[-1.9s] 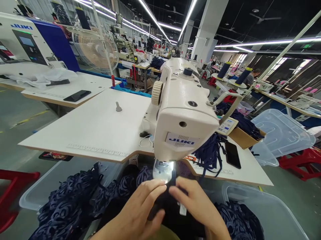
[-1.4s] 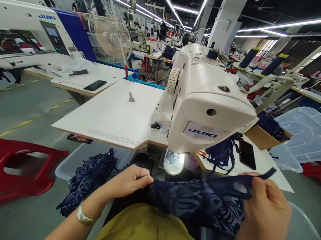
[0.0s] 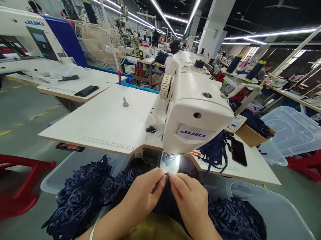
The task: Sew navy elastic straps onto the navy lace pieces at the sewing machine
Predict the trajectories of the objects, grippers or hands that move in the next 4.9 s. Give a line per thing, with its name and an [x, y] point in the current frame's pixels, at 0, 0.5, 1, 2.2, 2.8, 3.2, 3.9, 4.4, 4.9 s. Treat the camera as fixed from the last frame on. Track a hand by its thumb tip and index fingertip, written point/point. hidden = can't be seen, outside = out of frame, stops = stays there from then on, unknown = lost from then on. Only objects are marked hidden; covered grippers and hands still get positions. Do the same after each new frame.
navy lace bra piece: [167, 195] [172, 196] [177, 193] [170, 203] [172, 198] [175, 201] [172, 200] stops
left hand: [166, 179]/[165, 185] [166, 186]/[169, 181] [169, 189]/[171, 183] [168, 191]/[163, 199] [172, 190]/[172, 187] [173, 192]/[168, 197] [172, 194]/[175, 191] [176, 192]/[174, 199] [173, 193]/[177, 191]
right hand: [174, 181]/[169, 175] [178, 183]/[170, 168] [184, 176]/[179, 176] [172, 197]/[173, 199] [176, 188]/[174, 195] [179, 185]/[179, 185] [179, 191]/[180, 194] [180, 182]/[177, 185] [178, 192]/[180, 197]

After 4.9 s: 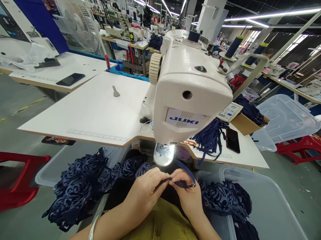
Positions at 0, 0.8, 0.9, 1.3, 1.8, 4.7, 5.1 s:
navy lace bra piece: [165, 188] [163, 179] [163, 173] [164, 158] [163, 155] [142, 167] [142, 167]
navy lace bra piece: hidden hidden hidden hidden hidden [231, 194] [217, 190]
left hand: [166, 182]/[170, 180] [164, 165]/[164, 162] [162, 162]/[164, 154] [160, 172]/[170, 164] [167, 165]/[170, 155] unknown
right hand: [171, 181]/[173, 186] [168, 162]/[169, 161] [167, 158]/[168, 157] [173, 147]/[172, 147] [172, 141]/[168, 143] [201, 177]/[201, 174] [227, 179]/[222, 178]

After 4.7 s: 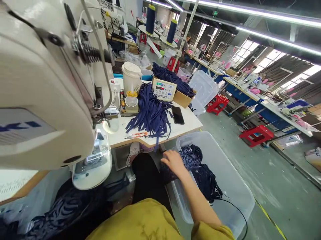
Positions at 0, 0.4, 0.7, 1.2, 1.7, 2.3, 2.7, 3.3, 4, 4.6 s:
navy lace bra piece: [185, 160] [174, 165] [151, 190] [103, 203] [100, 202] [101, 175] [93, 175] [95, 174] [95, 175] [103, 173]
right hand: [161, 162]/[160, 159] [179, 151]/[176, 152] [164, 171]/[162, 178] [112, 201]/[105, 188] [105, 191]/[115, 191] [115, 161]/[112, 155] [105, 159]/[104, 165] [104, 157]/[103, 163] [103, 158]/[104, 164] [115, 159]/[116, 160]

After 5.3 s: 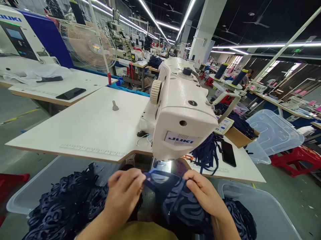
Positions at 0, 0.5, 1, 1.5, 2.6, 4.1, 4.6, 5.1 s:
navy lace bra piece: [178, 199] [169, 196] [167, 191] [166, 187] [166, 188] [168, 177] [166, 176] [169, 176]
navy elastic strap: hidden hidden hidden hidden [195, 156] [180, 160] [174, 161] hidden
left hand: [141, 177]/[146, 176] [157, 188]/[167, 177] [154, 182]/[164, 171] [151, 182]/[165, 170] [151, 187]/[160, 184] [161, 188]/[172, 180] [165, 180]/[170, 171] [167, 178]/[170, 168]
right hand: [185, 178]/[182, 182] [171, 165]/[171, 165] [173, 161]/[173, 163] [172, 161]/[171, 162] [193, 158]/[192, 157] [171, 163]/[172, 165] [170, 157]/[167, 159] [167, 151]/[163, 142]

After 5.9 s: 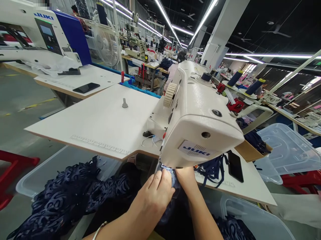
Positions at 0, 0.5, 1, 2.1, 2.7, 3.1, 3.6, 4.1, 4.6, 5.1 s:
navy lace bra piece: [172, 183] [173, 186] [173, 186] [164, 182] [152, 181] [156, 200] [161, 216] [160, 221] [162, 228] [167, 219]
navy elastic strap: hidden hidden hidden hidden [183, 165] [222, 189] [167, 193] [166, 200] [172, 200] [176, 197]
left hand: [171, 186]/[172, 173] [171, 188]/[173, 176] [172, 185]/[175, 174] [159, 182]/[155, 170] unknown

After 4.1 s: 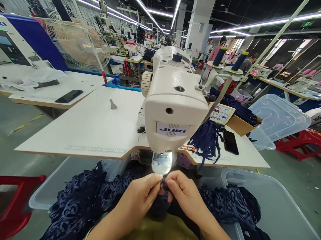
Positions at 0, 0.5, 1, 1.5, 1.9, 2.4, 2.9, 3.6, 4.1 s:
navy lace bra piece: [160, 200] [164, 205] [166, 197] [163, 194] [165, 197] [164, 198] [161, 179] [167, 173] [166, 165]
navy elastic strap: [165, 183] [170, 182] [172, 178] [176, 174] [183, 182] [183, 180] [174, 161] [170, 156] hidden
left hand: [159, 183]/[161, 190] [163, 191]/[164, 201] [163, 189]/[160, 192] [164, 186]/[164, 187] [161, 186]/[164, 189] [162, 188]/[165, 189] [157, 178]/[157, 170] [156, 177]/[168, 170] [162, 172]/[169, 166]
right hand: [166, 183]/[164, 185] [169, 177]/[169, 181] [169, 180]/[171, 175] [169, 185]/[168, 180] [171, 184]/[169, 188] [170, 182]/[169, 185] [167, 165]/[166, 167] [171, 156]/[172, 157] [171, 151]/[170, 154]

